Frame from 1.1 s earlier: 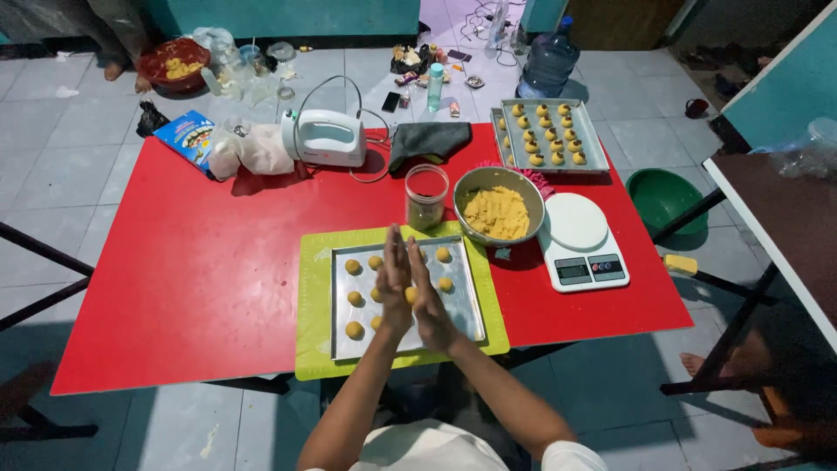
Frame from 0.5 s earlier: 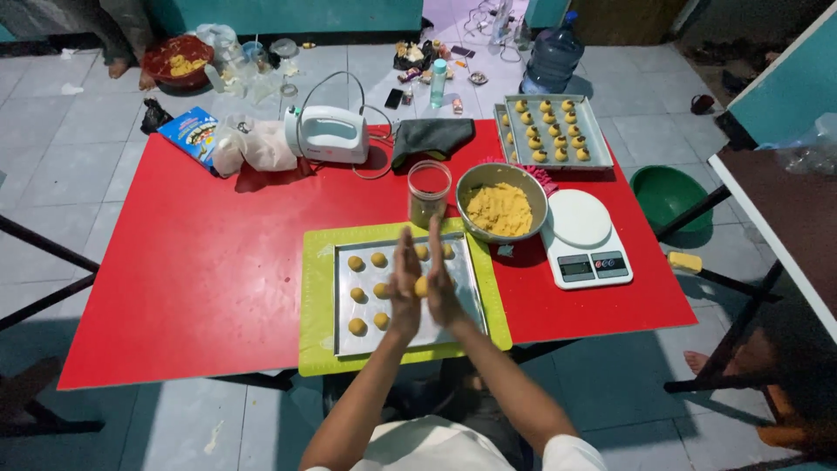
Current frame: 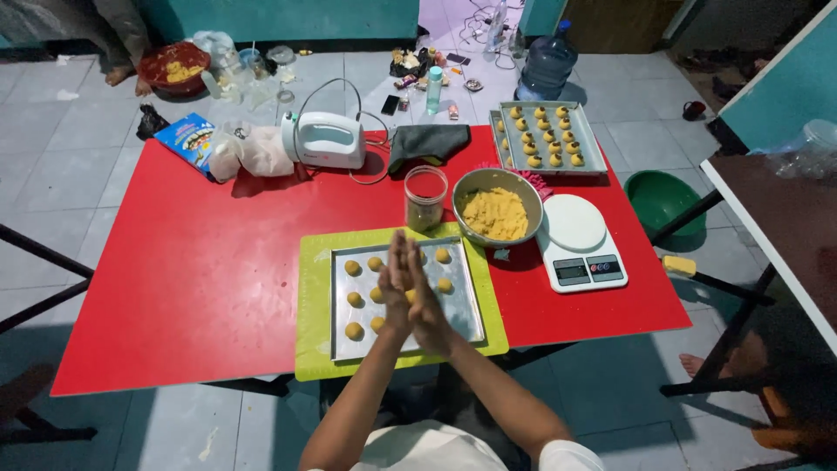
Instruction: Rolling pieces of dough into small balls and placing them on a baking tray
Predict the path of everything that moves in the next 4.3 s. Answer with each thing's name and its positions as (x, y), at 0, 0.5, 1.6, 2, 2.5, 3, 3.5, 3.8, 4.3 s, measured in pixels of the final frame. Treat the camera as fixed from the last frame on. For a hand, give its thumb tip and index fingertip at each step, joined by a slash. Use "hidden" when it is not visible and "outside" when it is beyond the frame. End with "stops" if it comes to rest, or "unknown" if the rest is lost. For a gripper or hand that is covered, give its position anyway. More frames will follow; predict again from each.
small yellow dough ball: (411, 296) (431, 288) (428, 288) (427, 293) (421, 290) (433, 295) (443, 299) (429, 310) (431, 311)
left hand: (386, 272)/(397, 236) (405, 290)/(415, 246) (406, 290)/(412, 248) (402, 293)/(412, 243) (369, 294)/(399, 233) (415, 278)/(390, 216) (295, 291)/(290, 250) (252, 300)/(250, 274) (256, 298)/(255, 275)
right hand: (417, 312)/(412, 251) (446, 269)/(443, 218) (444, 275)/(436, 220) (431, 320)/(418, 250) (431, 308)/(419, 238) (437, 271)/(402, 268) (434, 308)/(430, 281) (428, 319)/(418, 299) (426, 323)/(420, 301)

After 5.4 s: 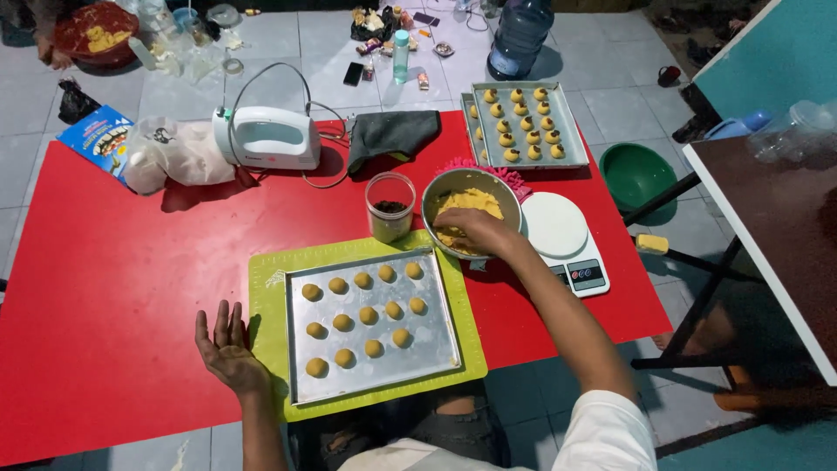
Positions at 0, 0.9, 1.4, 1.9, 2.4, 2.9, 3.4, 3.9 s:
left hand: (202, 344)/(202, 314) (202, 345)/(194, 320) (199, 350)/(188, 324) stops
right hand: (456, 243)/(434, 226) (455, 222)/(450, 215) (463, 224)/(462, 204) (474, 222)/(473, 215) (452, 229)/(459, 215) (480, 236)/(455, 219) (477, 224)/(469, 209) (495, 237)/(461, 227)

